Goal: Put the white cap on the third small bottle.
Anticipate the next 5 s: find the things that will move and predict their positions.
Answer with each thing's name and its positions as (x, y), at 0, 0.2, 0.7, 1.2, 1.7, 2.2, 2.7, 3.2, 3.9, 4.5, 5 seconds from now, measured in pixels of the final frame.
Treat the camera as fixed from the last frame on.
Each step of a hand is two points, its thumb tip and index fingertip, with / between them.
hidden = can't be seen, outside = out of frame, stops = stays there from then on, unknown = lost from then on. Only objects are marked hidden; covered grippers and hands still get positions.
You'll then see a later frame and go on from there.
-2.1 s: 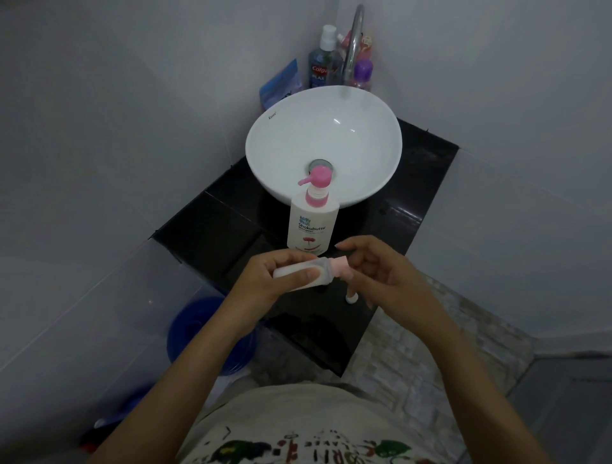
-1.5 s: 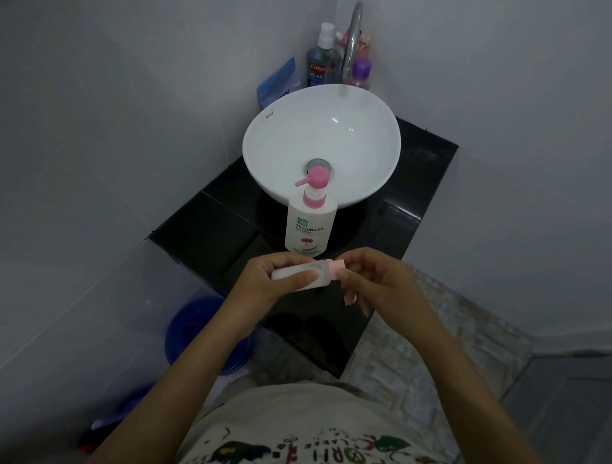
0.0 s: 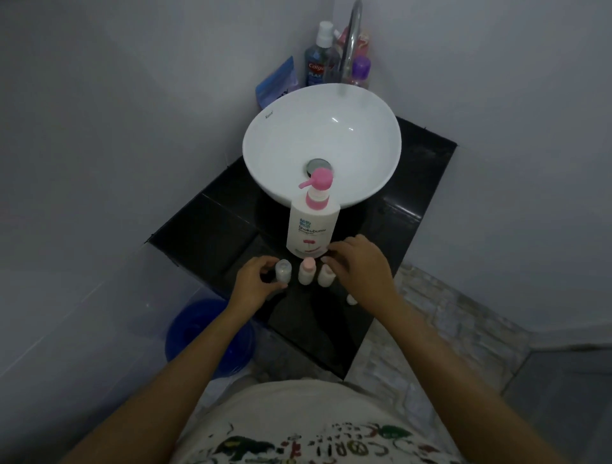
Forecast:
small translucent white bottle: (283, 273) (284, 271) (278, 274) (302, 270) (302, 263) (298, 262) (292, 266) (298, 264) stops
small white cap: (352, 299) (352, 299) (355, 300) (353, 258) (344, 255) (334, 237) (329, 251) (338, 256) (344, 261) (341, 258) (337, 252)
left hand: (286, 286)/(280, 262) (288, 283)/(284, 265) (281, 284)/(275, 262) (308, 277)/(309, 252) (305, 272)/(306, 241) (302, 273)/(303, 240) (300, 276)/(302, 244) (304, 273)/(309, 247) (309, 273)/(313, 249) (307, 271)/(313, 246) (309, 269)/(311, 244)
right hand: (325, 257)/(328, 246) (353, 276)/(357, 268) (351, 300)/(356, 298) (355, 255)/(348, 248) (340, 259)/(338, 246) (334, 243)/(334, 224) (332, 261)/(326, 239) (348, 231)/(341, 259) (341, 244)/(342, 267) (337, 259)/(336, 254) (339, 245)/(335, 250)

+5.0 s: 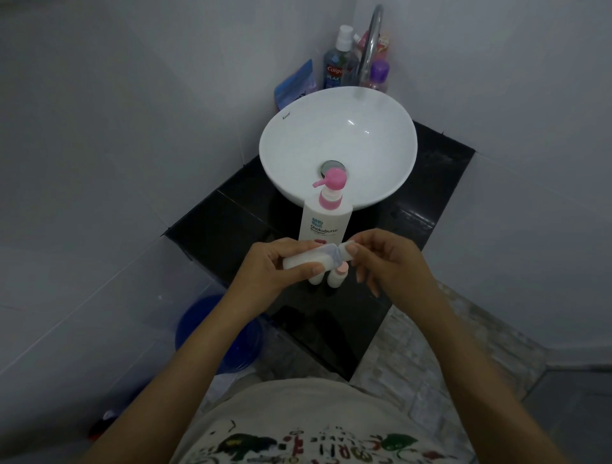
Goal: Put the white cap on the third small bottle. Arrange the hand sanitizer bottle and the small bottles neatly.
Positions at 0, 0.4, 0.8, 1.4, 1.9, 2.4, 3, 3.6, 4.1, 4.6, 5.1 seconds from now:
white pump bottle with pink pump: (325, 221) (325, 221) (325, 221) (325, 221) (325, 220) (310, 213) (196, 181) (183, 179) stops
small translucent white bottle: (311, 260) (309, 267) (294, 267) stops
small white cap: (346, 251) (329, 245) (296, 256) stops
left hand: (318, 267)/(321, 243) (317, 277)/(314, 251) (299, 276)/(297, 260) (283, 281)/(294, 257) (312, 233)/(313, 205) (299, 228)/(297, 201) (196, 197)/(179, 183) (183, 192)/(165, 180) (182, 199)/(160, 192) (297, 276)/(292, 245) (298, 275)/(297, 262)
right hand: (349, 244)/(344, 249) (330, 254)/(331, 240) (346, 259)/(347, 257) (350, 248)/(354, 240) (337, 238)/(339, 221) (328, 226)/(327, 217) (215, 184)/(206, 175) (200, 180)/(190, 168) (209, 179)/(212, 170) (309, 266)/(317, 244) (314, 270)/(320, 265)

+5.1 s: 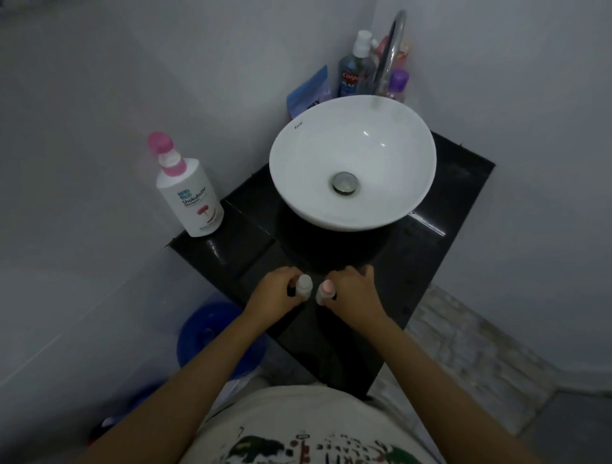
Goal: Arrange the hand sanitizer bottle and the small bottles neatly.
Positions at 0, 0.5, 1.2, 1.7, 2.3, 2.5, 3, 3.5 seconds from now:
small bottle with pink cap: (324, 294) (261, 244) (223, 229) stops
small pink cap: (328, 286) (265, 231) (218, 218) stops
small translucent white bottle: (303, 289) (230, 247) (209, 239) stops
small white cap: (305, 281) (224, 239) (206, 232) stops
small bottle with pink cap: (347, 297) (347, 297) (347, 297) (347, 297) (347, 297) (347, 296) (297, 249) (232, 209)
left hand: (305, 297)/(305, 283) (238, 253)/(227, 243) (216, 241)/(208, 240) (213, 245)/(204, 238) (285, 330)/(282, 311) (283, 334)/(280, 313) (288, 341)/(283, 312) (285, 322)/(275, 294)
right hand: (323, 292)/(329, 287) (262, 243)/(263, 235) (219, 224)/(221, 223) (241, 229)/(238, 205) (340, 302)/(356, 275) (341, 302)/(349, 288) (296, 253)/(294, 240) (236, 213)/(233, 206)

